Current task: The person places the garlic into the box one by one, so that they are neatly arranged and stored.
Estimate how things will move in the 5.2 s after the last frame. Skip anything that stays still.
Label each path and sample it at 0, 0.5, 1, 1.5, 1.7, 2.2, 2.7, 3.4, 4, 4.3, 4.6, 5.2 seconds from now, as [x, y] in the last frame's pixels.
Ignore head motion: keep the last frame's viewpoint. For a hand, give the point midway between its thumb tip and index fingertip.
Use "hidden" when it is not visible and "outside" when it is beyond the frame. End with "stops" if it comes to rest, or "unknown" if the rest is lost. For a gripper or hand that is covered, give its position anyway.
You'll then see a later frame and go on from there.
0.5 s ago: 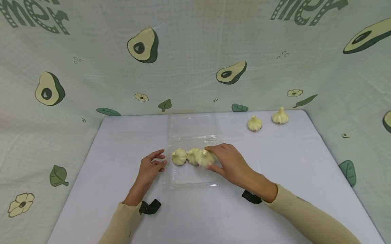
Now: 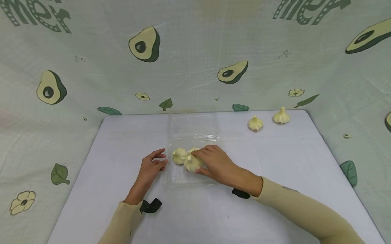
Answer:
white garlic bulb: [193, 163] [184, 166] [179, 172] [178, 176] [179, 176] [181, 174] stops
right hand: [194, 166] [186, 168] [182, 175] [181, 177] [182, 177] [186, 173] [220, 148] [264, 132] [263, 129] [262, 126] [261, 125] [259, 125]

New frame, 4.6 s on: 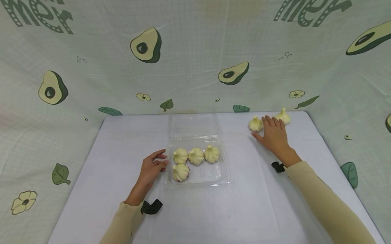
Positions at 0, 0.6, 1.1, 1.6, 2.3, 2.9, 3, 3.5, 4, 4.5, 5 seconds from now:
white garlic bulb: [256, 125] [255, 125] [256, 126] [256, 125] [245, 135] [217, 157] [214, 159] [202, 169] [199, 170] stops
right hand: [262, 126] [259, 126] [262, 126] [260, 125] [248, 137] [219, 159] [215, 161] [202, 171] [199, 174] stops

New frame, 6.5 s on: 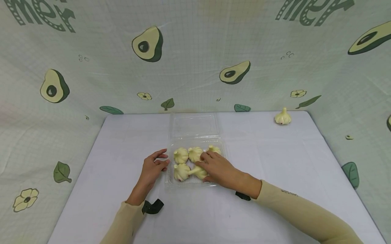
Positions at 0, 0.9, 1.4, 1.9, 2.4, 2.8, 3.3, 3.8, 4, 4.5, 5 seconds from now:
right hand: [200, 175] [204, 175] [202, 175] [234, 148] [283, 127] [292, 123] [293, 120] [292, 120] [292, 120] [290, 117] [286, 118]

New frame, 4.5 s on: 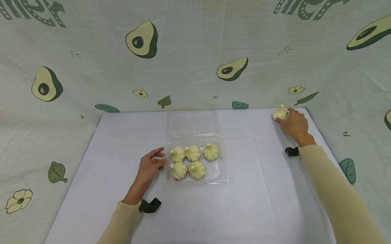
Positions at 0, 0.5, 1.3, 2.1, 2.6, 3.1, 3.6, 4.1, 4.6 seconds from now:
white garlic bulb: [280, 115] [279, 115] [257, 131] [222, 160] [213, 167] stops
right hand: [288, 114] [284, 115] [261, 132] [224, 163] [215, 170] stops

